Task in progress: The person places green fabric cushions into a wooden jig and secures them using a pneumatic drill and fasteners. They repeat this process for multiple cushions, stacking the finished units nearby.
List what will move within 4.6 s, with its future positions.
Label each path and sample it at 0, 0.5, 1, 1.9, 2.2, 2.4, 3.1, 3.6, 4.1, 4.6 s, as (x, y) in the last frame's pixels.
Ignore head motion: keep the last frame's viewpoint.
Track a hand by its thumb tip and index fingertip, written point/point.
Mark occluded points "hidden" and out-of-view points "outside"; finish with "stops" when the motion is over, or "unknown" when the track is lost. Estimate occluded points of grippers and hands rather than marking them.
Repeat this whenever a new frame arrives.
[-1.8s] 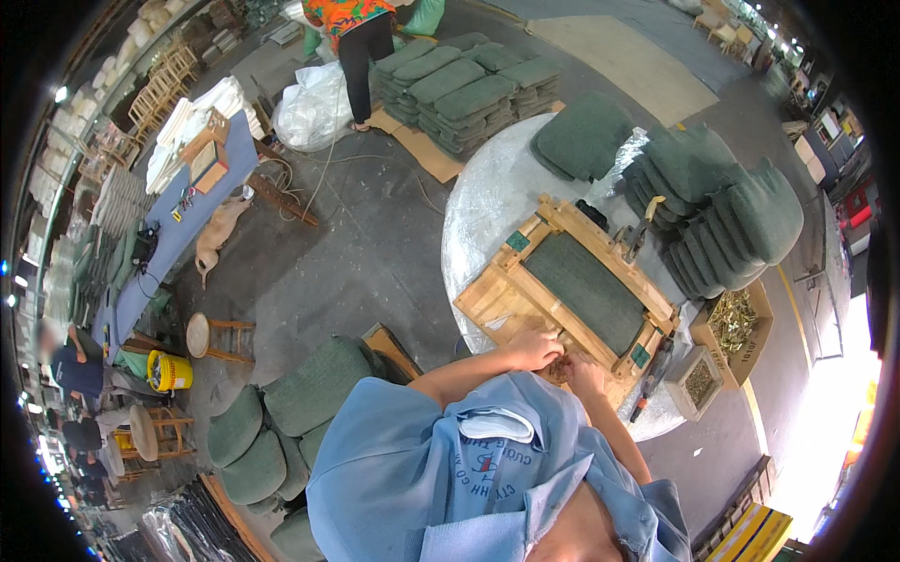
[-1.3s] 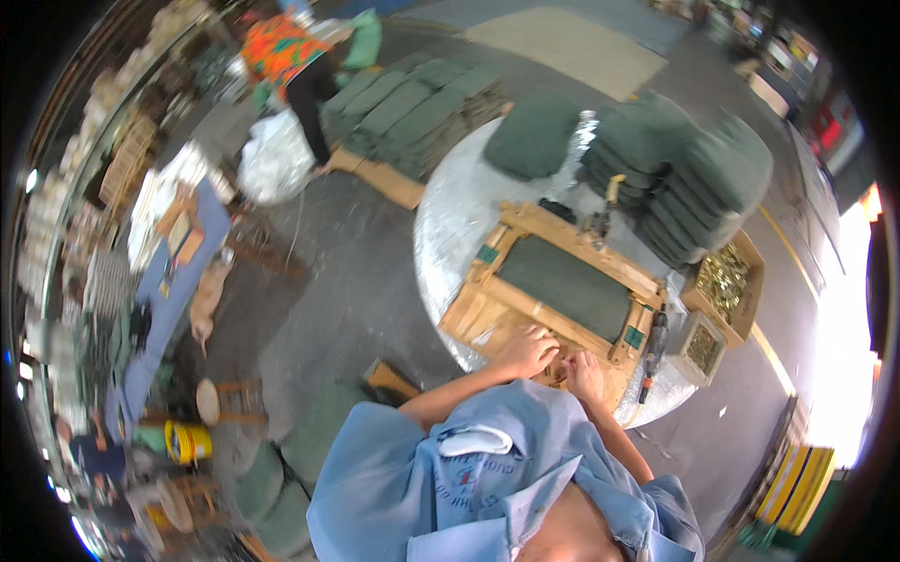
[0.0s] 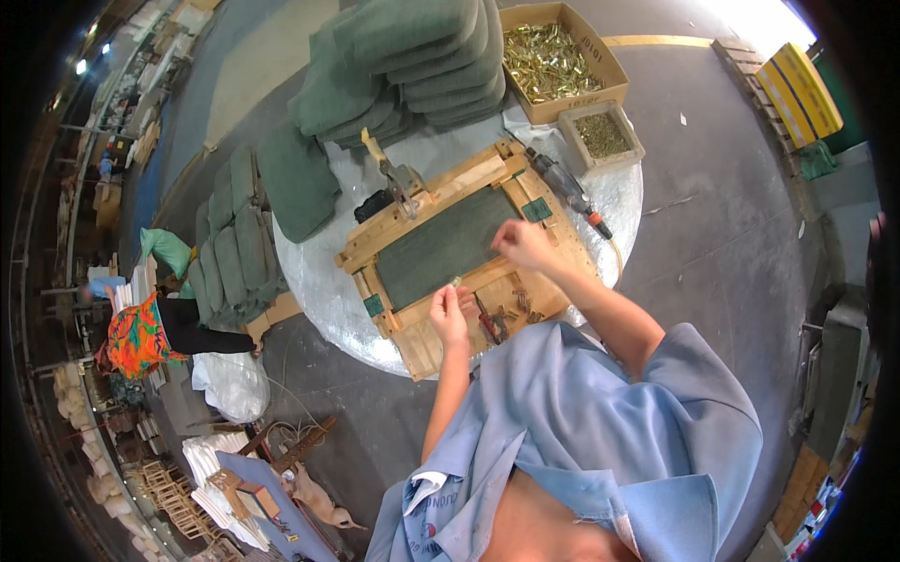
gray and orange pneumatic screwdriver: (562, 184) (562, 184) (562, 184) (562, 184) (562, 184) (562, 184) (562, 184) (557, 180) (578, 248) (613, 305)
small brass bracket: (496, 247) (490, 195) stops
small brass bracket: (456, 282) (407, 288) (411, 281) (386, 278) (379, 275) (375, 273) (372, 273) (369, 272) (375, 270) (375, 270)
left hand: (448, 288)/(455, 286) (400, 294)/(407, 294) (406, 287)/(412, 286) (384, 281)/(385, 286) (380, 277)/(386, 286) (380, 279)/(380, 285) (378, 275)/(369, 281) (373, 274)/(372, 284) (513, 255)/(519, 260) (587, 282)/(590, 287)
right hand: (499, 243)/(499, 240) (410, 413)/(381, 389) (450, 244)/(452, 236) (503, 197)/(508, 194) (500, 190)/(510, 187) (501, 199)/(509, 194) (507, 199)/(511, 191) (560, 198)/(568, 171) (579, 265)/(583, 232) (593, 355)/(601, 359)

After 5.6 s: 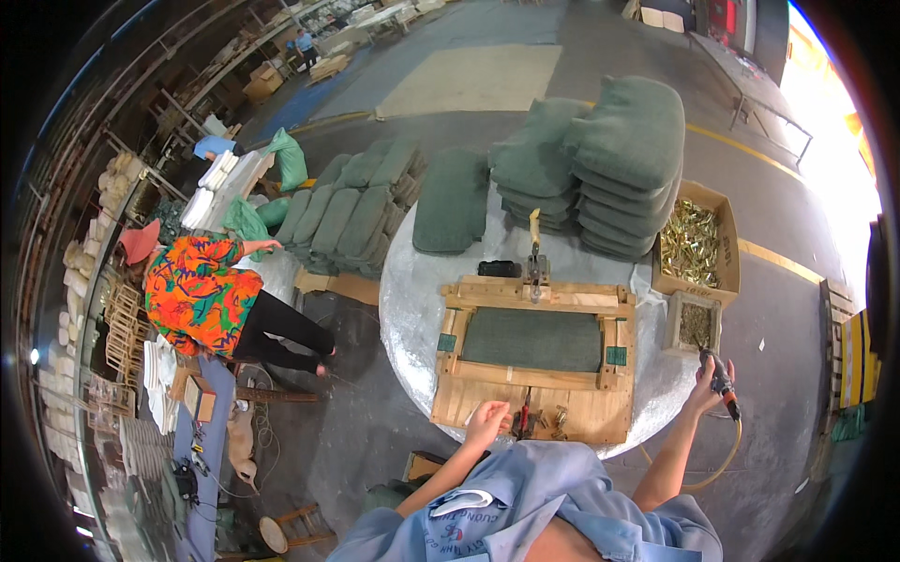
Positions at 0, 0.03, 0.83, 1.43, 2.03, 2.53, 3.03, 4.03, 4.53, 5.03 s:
gray and orange pneumatic screwdriver: (719, 377) (719, 377) (725, 374) (681, 400) (656, 421) (651, 423) (655, 422) (655, 423) (652, 422) (653, 415)
handful of small brass screws: hidden hidden (697, 307) (613, 347) (544, 352) (539, 353) (553, 359) (550, 359) (551, 362) (560, 362)
left hand: (506, 403)/(506, 406) (510, 404)/(511, 407) (520, 388)/(522, 393) (603, 299)/(607, 331) (512, 314)/(567, 321) (513, 315)/(564, 321) (548, 350)/(554, 356) (540, 349)/(545, 349) (545, 353)/(553, 358) (550, 349)/(559, 354)
right hand: (714, 359)/(729, 360) (712, 356)/(727, 357) (724, 356)/(735, 359) (682, 400)/(695, 372) (638, 420)/(665, 388) (628, 420)/(655, 388) (636, 419)/(662, 387) (635, 420)/(661, 389) (636, 420)/(661, 387) (640, 411)/(662, 382)

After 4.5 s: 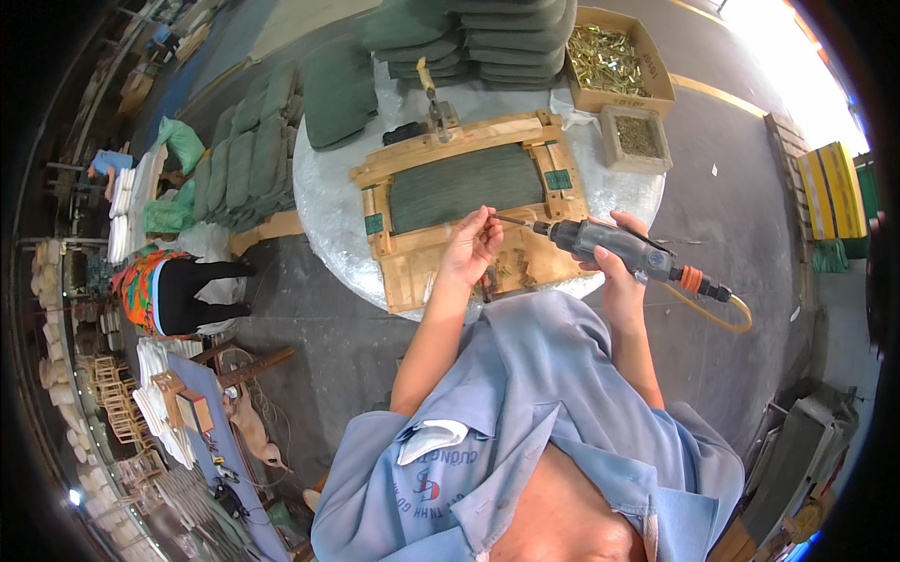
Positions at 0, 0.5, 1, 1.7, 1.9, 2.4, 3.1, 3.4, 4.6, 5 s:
gray and orange pneumatic screwdriver: (617, 249) (616, 242) (606, 237) (626, 147) (611, 139) (596, 134) (570, 126) (615, 155) hidden (651, 223)
handful of small brass screws: (489, 216) (499, 214) (503, 209) hidden hidden hidden hidden (486, 193) (503, 200) (504, 205)
left hand: (479, 209)/(490, 212) (484, 204)/(495, 207) (490, 204)/(498, 204) (535, 165)/(530, 165) (530, 180)/(532, 169) (532, 177)/(534, 169) (515, 163)/(516, 165) (464, 170)/(486, 159) (495, 191)/(501, 189) (499, 197)/(505, 198)
right hand: (598, 249)/(614, 211) (599, 240)/(615, 206) (587, 238)/(607, 208) (596, 144)/(626, 128) (582, 138)/(611, 122) (568, 136)/(593, 117) (545, 132)/(561, 113) (576, 155)/(601, 131) unknown

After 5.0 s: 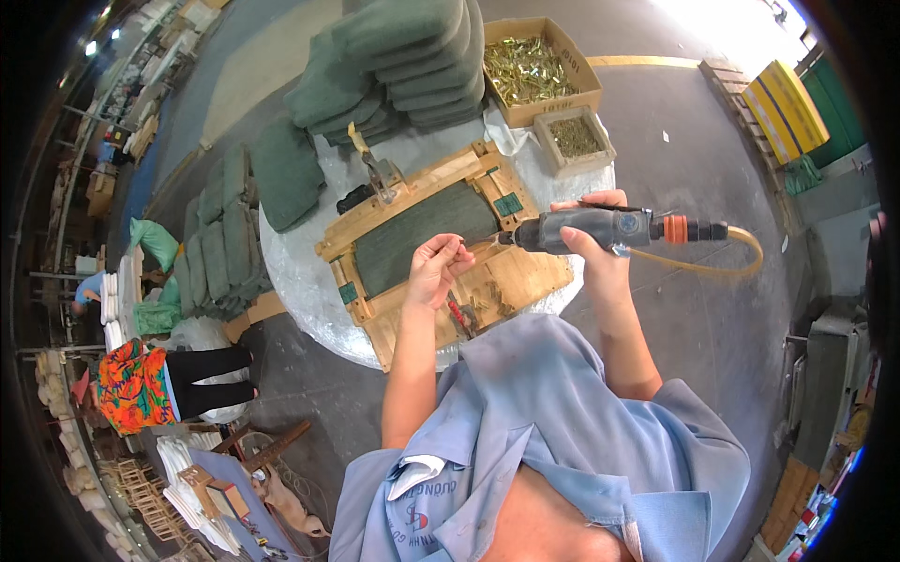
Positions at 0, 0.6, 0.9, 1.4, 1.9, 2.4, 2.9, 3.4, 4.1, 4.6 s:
gray and orange pneumatic screwdriver: (596, 229) (541, 164) (519, 155) (518, 153) (522, 152) (517, 157) (505, 142) (486, 139) (521, 229) (460, 291)
handful of small brass screws: (458, 249) hidden hidden hidden hidden hidden hidden hidden (400, 279) (379, 287)
left hand: (452, 242)/(458, 242) (442, 235)/(447, 256) (443, 235)/(447, 257) (442, 234)/(447, 256) (442, 236)/(447, 258) (442, 235)/(446, 260) (442, 232)/(446, 254) (441, 234)/(448, 252) (373, 259)/(404, 245) (355, 263)/(388, 250)
right hand: (563, 229)/(588, 196) (510, 170)/(534, 145) (495, 164)/(512, 140) (495, 162)/(510, 140) (497, 161)/(513, 140) (491, 164)/(508, 143) (486, 157)/(500, 136) (469, 160)/(483, 130) (494, 236)/(507, 190) (435, 300)/(455, 250)

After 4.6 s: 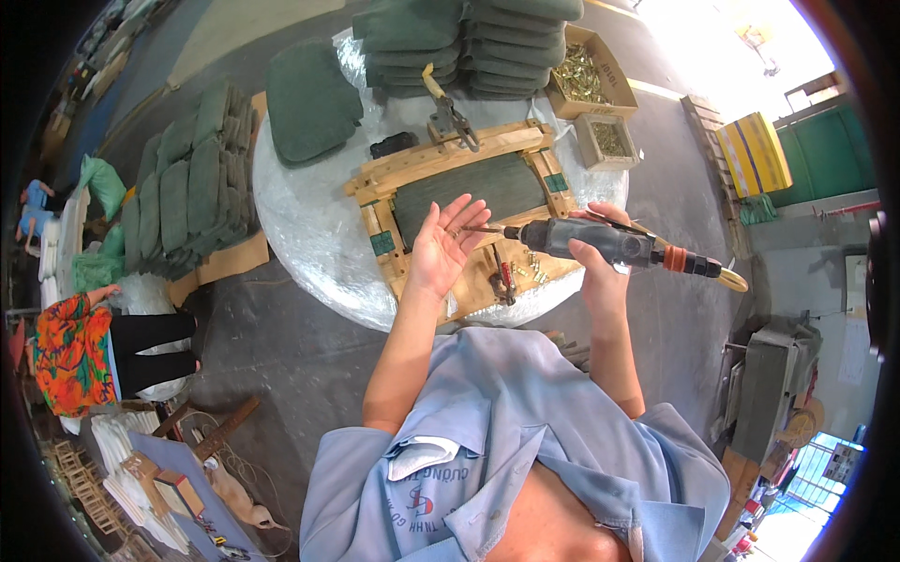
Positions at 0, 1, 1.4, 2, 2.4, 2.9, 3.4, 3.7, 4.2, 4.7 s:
gray and orange pneumatic screwdriver: (598, 240) (576, 249) (578, 258) (574, 249) (542, 212) (437, 176) (426, 177) (427, 177) (391, 173) (463, 191)
left hand: (431, 204)/(468, 197) (437, 232)/(442, 226) (435, 233)/(442, 225) (433, 226)/(441, 229) (388, 230)/(386, 218) (401, 238)/(401, 214) (404, 230)/(403, 212) (405, 230)/(402, 212) (397, 231)/(395, 224) (370, 242)/(379, 233)
right hand: (572, 245)/(592, 204) (554, 249)/(577, 216) (549, 256)/(574, 228) (547, 246)/(578, 224) (510, 218)/(540, 184) (417, 186)/(430, 156) (405, 189)/(416, 160) (407, 190)/(417, 161) (377, 200)/(389, 168) (431, 201)/(452, 178)

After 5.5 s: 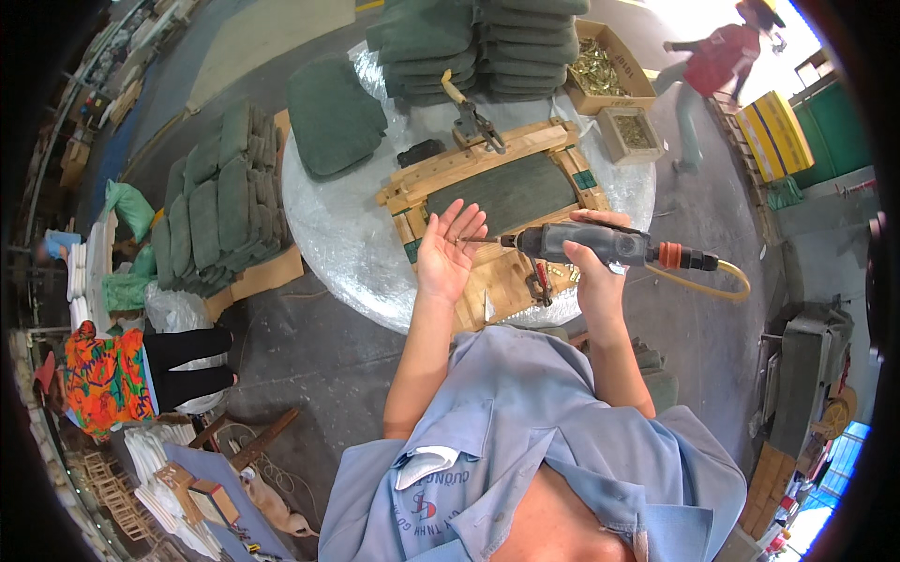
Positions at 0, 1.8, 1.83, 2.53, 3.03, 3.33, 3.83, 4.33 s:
gray and orange pneumatic screwdriver: (593, 244) (592, 234) (593, 234) (524, 185) (458, 187) (447, 186) (428, 168) (622, 235)
left hand: (433, 216)/(460, 203) (456, 235)/(457, 244) (457, 236)/(458, 246) (432, 228)/(426, 241) (434, 229)/(431, 243) (435, 229)/(431, 243) (432, 227)/(427, 243) (432, 230)/(426, 249)
right hand: (567, 246)/(592, 215) (576, 234)/(594, 206) (577, 233)/(595, 205) (492, 195)/(509, 165) (435, 201)/(444, 174) (427, 199)/(435, 172) (416, 194)/(421, 167) (632, 225)/(632, 221)

